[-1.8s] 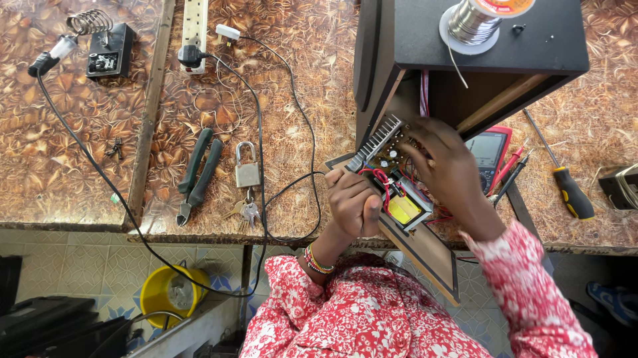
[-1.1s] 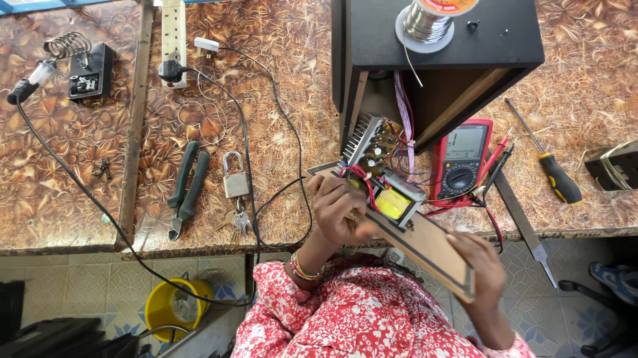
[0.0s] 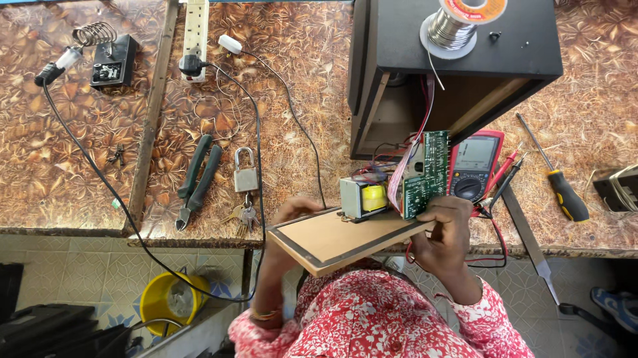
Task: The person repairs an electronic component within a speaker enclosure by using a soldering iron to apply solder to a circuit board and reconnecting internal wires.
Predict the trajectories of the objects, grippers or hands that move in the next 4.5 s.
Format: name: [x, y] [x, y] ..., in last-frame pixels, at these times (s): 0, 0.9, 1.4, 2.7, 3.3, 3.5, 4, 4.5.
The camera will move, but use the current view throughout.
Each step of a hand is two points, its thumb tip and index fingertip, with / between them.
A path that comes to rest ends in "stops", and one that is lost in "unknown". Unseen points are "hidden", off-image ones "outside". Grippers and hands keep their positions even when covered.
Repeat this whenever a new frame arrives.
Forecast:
wooden speaker panel with circuit board and transformer: [374, 217] [381, 207] [385, 210] [386, 194] [371, 191] [370, 190] [368, 186] [371, 182]
soldering iron: [67, 59] [67, 59] [67, 59] [67, 59] [67, 59] [67, 59] [59, 55] [72, 16]
left hand: [327, 235]/[315, 208] [394, 154]/[404, 140] [414, 152]/[418, 153] [344, 170]/[360, 152] [135, 60]/[131, 57] [11, 57]/outside [26, 64]/[57, 86] [64, 104]/[137, 96]
right hand: [409, 218]/[424, 220] [405, 211]/[409, 217] [402, 220]/[405, 218] [396, 220]/[403, 209] [390, 223]/[403, 201] [396, 221]/[408, 198] [400, 205]/[409, 184] [433, 201]/[444, 178]

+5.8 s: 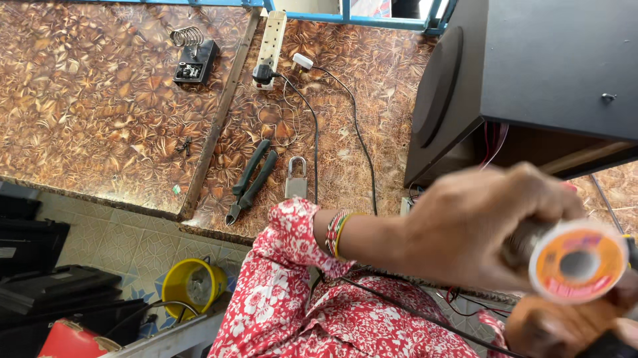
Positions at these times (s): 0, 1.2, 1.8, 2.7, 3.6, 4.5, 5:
wooden speaker panel with circuit board and transformer: [409, 207] [470, 234] [467, 233] [463, 228] stops
soldering iron: hidden outside [612, 268] [600, 258] [597, 258] [601, 261] [596, 257]
solder spool with orange label: [563, 256] [443, 211] [446, 209] [449, 208] stops
left hand: [559, 273]/[565, 209] [484, 213]/[469, 209] [483, 208]/[469, 205] [482, 203]/[469, 200] stops
right hand: [609, 326]/[588, 272] outside outside [631, 265]/[631, 265] [627, 268]/[629, 265] [629, 269]/[631, 266] [626, 266]/[628, 264]

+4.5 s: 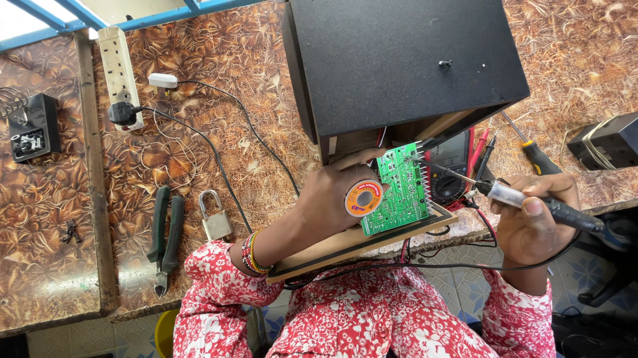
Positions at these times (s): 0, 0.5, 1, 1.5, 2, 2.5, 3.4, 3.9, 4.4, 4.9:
soldering iron: [507, 196] [502, 194] [508, 194] [501, 199] [498, 200] [498, 201] [492, 207] [488, 211] [479, 216] [478, 218]
right hand: [530, 200]/[532, 193] [526, 199]/[528, 193] [533, 200]/[535, 194] [524, 207]/[527, 198] [521, 208]/[524, 199] [522, 209]/[525, 200] [515, 217]/[526, 209] [508, 224]/[521, 213] [498, 233]/[507, 224] [495, 234]/[504, 225]

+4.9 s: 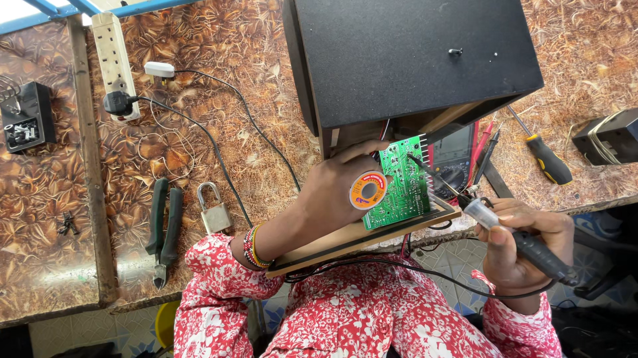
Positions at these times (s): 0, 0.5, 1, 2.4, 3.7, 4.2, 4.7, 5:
soldering iron: [481, 214] [483, 213] [516, 185] [509, 171] [512, 179] [512, 179] [507, 182] [536, 207]
solder spool with orange label: [368, 190] [367, 189] [370, 188] [368, 187] [375, 187] [375, 187] [330, 219] [324, 217]
left hand: [386, 183]/[375, 183] [387, 184]/[376, 182] [389, 182]/[378, 181] [387, 181]/[374, 181] [388, 183]/[378, 180] [380, 186]/[381, 178] [375, 188]/[357, 192] [367, 187]/[347, 192]
right hand: [500, 230]/[509, 221] [504, 227]/[513, 219] [543, 188]/[548, 180] [538, 170]/[544, 161] [541, 181]/[545, 173] [540, 181]/[546, 173] [533, 186]/[538, 179] [568, 224]/[567, 216]

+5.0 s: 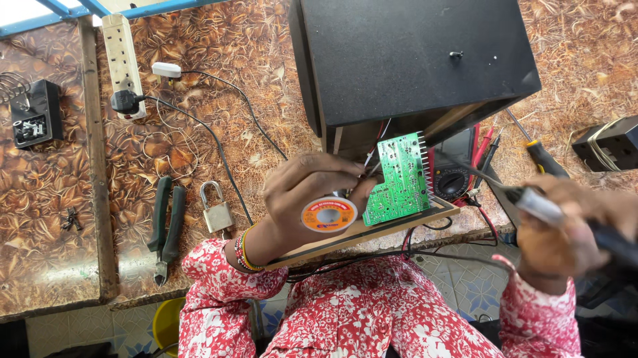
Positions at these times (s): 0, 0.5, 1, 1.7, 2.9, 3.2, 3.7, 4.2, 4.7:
wooden speaker panel with circuit board and transformer: [372, 221] [377, 222] [372, 232] [378, 231] [377, 235] [379, 233] [379, 221] [380, 220] [383, 217]
soldering iron: [539, 207] [475, 225] [470, 231] [472, 234] [472, 222] [473, 213] [503, 221] [613, 261] [534, 204]
solder spool with orange label: [330, 212] [327, 221] outside stops
left hand: [374, 181]/[354, 185] [383, 186]/[364, 185] [419, 34]/[309, 4] [393, 179]/[409, 138] [407, 149]/[420, 144] [399, 172]/[413, 156] [396, 178]/[409, 162] [400, 176]/[411, 168] [403, 172]/[413, 165]
right hand: [571, 224]/[570, 216] [455, 247]/[456, 238] [453, 251]/[456, 244] [451, 252]/[454, 243] [452, 245]/[459, 232] [454, 239]/[460, 228] [506, 259]/[507, 236] [627, 265]/[593, 244] [562, 211]/[560, 205]

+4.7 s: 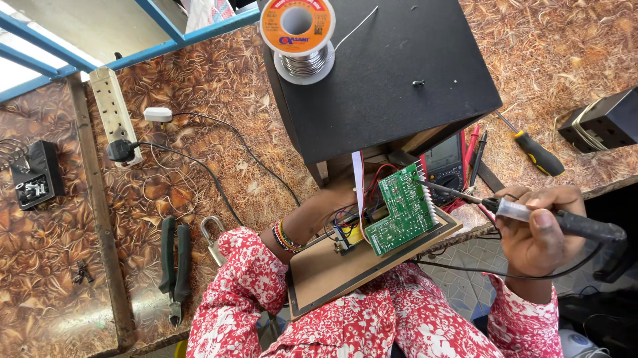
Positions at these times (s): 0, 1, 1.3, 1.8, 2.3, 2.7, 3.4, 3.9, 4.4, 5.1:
soldering iron: [514, 210] [510, 210] [511, 210] [510, 210] [503, 227] [500, 233] [485, 243] [503, 244] [465, 227] [459, 228]
left hand: [389, 188]/[397, 178] [392, 186]/[402, 180] [391, 185]/[402, 180] [393, 184]/[404, 179] [393, 183]/[404, 179] [394, 181]/[404, 177] [391, 179]/[402, 178] [387, 186]/[396, 181] [362, 193]/[369, 176] [339, 213]/[347, 205]
right hand: [541, 214]/[539, 208] [535, 210]/[529, 207] [535, 211]/[530, 208] [536, 213]/[531, 208] [528, 235]/[528, 227] [520, 244]/[524, 235] [503, 259]/[503, 252] [524, 263]/[531, 247] [453, 248]/[458, 239] [454, 250]/[458, 239]

